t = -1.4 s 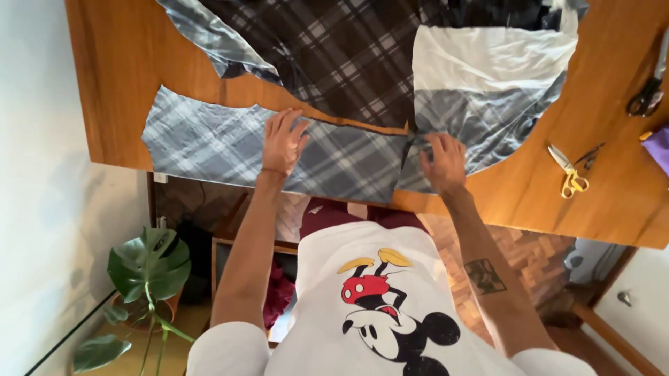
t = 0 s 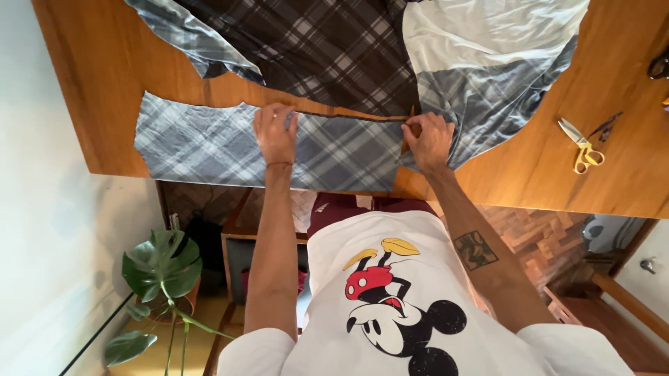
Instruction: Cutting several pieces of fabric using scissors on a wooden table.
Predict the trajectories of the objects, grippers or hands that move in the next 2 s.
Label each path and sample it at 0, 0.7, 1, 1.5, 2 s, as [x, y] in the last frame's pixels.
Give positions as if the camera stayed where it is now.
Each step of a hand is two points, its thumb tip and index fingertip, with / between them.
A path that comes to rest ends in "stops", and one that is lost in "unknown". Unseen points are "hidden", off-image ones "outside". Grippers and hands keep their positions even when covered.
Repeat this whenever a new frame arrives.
left hand: [299, 118]/[294, 110] [294, 116]/[290, 112] [294, 115]/[291, 113] [294, 115]/[290, 109] [314, 144]/[315, 127]
right hand: [403, 127]/[411, 125] [408, 137]/[414, 137] [410, 123]/[417, 123] [401, 147]/[408, 144] [391, 193]/[393, 192]

